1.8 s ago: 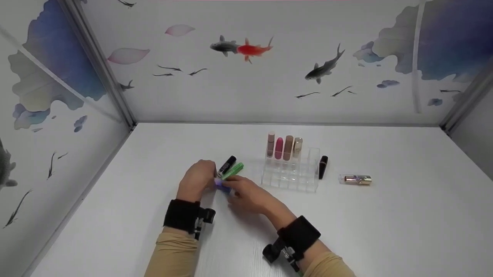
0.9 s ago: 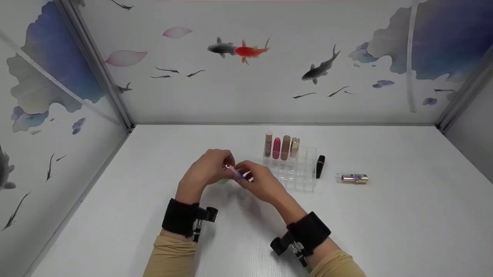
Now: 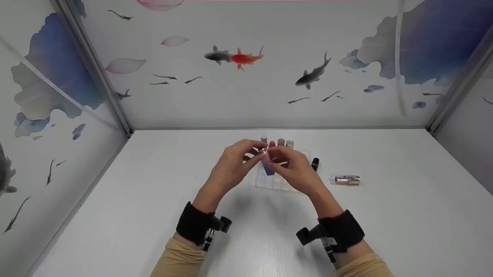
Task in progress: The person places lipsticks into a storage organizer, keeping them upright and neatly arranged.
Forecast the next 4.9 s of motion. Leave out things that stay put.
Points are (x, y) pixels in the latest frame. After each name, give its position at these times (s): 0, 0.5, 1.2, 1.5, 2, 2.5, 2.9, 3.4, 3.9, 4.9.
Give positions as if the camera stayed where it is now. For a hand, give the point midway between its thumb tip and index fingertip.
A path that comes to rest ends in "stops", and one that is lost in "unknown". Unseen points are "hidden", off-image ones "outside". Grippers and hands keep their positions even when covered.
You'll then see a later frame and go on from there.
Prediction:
pink and blue gradient lipstick: (267, 162) (280, 152) (301, 149) (301, 149) (299, 150) (299, 152) stops
left hand: (269, 153) (280, 143) (304, 147) (304, 149) (302, 154) (301, 155) (301, 157) stops
right hand: (269, 159) (282, 148) (307, 144) (308, 144) (307, 146) (308, 146) (308, 148) (307, 150) (306, 150) (303, 147)

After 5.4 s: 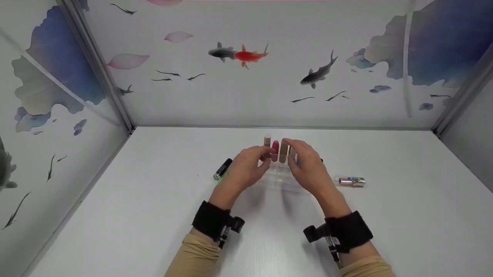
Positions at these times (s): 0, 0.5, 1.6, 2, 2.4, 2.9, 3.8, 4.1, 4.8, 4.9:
green lipstick tube: (223, 179) (223, 179) (235, 188) (238, 194) (247, 187) (273, 166) (303, 147) (309, 146) (311, 148) (311, 149)
left hand: (275, 157) (234, 162) (231, 186) (231, 191) (246, 180) (273, 155) (308, 141) (310, 144) (310, 150) (311, 152)
right hand: (289, 149) (256, 168) (242, 190) (245, 194) (249, 189) (272, 166) (305, 145) (312, 142) stops

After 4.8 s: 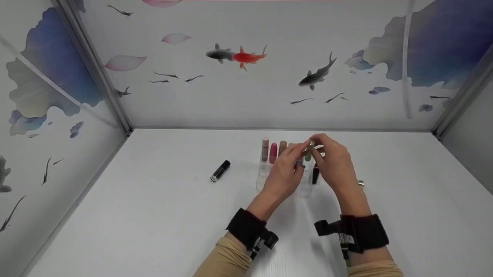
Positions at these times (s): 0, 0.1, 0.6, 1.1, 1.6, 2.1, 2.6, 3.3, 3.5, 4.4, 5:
black lipstick with silver end: (220, 171) (220, 171) (220, 171) (220, 171) (220, 171) (220, 171) (220, 171) (220, 171) (220, 171) (220, 169) (230, 184)
left hand: (308, 153) (309, 155) (311, 158) (311, 163) (311, 166) (311, 168) (310, 168) (287, 166) (267, 162) (221, 174) (230, 186)
right hand: (313, 146) (314, 146) (317, 146) (316, 148) (317, 149) (315, 151) (315, 151) (295, 149) (279, 157) (237, 183) (240, 187)

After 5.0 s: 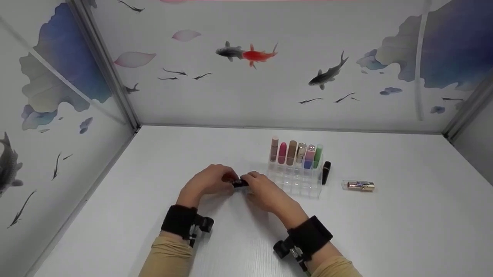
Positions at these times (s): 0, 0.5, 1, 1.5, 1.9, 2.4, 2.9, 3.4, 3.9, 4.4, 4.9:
black lipstick with silver end: (240, 183) (254, 168) (259, 151) (268, 147) (275, 150) (275, 152) (275, 153) (274, 155) (273, 157) (273, 160) (273, 162)
left hand: (238, 184) (248, 159) (258, 147) (271, 145) (280, 143) (279, 146) (280, 148) (278, 148) (276, 151) stops
right hand: (249, 186) (255, 170) (264, 158) (272, 150) (279, 148) (282, 148) (281, 150) (281, 151) (283, 153) stops

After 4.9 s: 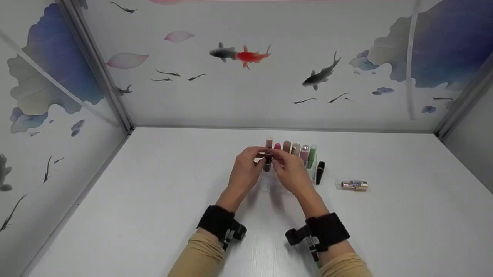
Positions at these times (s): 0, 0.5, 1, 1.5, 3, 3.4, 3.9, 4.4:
tapered black lipstick with gold band: (320, 172) (320, 172) (320, 172) (320, 172) (326, 181) (333, 181) (324, 171) (309, 153)
left hand: (270, 155) (270, 155) (270, 155) (285, 157) (332, 201) (331, 195) (321, 174) (309, 156)
right hand: (275, 156) (275, 157) (279, 159) (303, 158) (325, 183) (329, 185) (327, 173) (315, 151)

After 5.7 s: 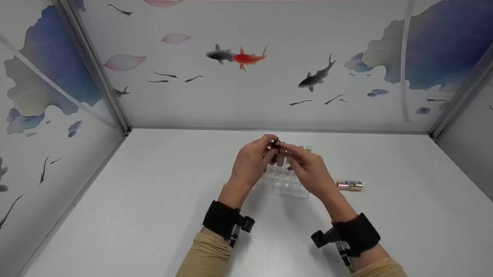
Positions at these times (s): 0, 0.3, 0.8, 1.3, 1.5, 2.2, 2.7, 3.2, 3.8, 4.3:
tapered black lipstick with gold band: (274, 151) (273, 153) (273, 155) (273, 158) stops
left hand: (281, 146) (280, 148) (279, 150) (278, 151) (278, 152) (277, 153) (278, 154) (279, 154) (289, 158) (315, 174)
right hand: (287, 153) (286, 155) (283, 158) (282, 161) (281, 162) (280, 164) (280, 164) (283, 164) (296, 161) (329, 159)

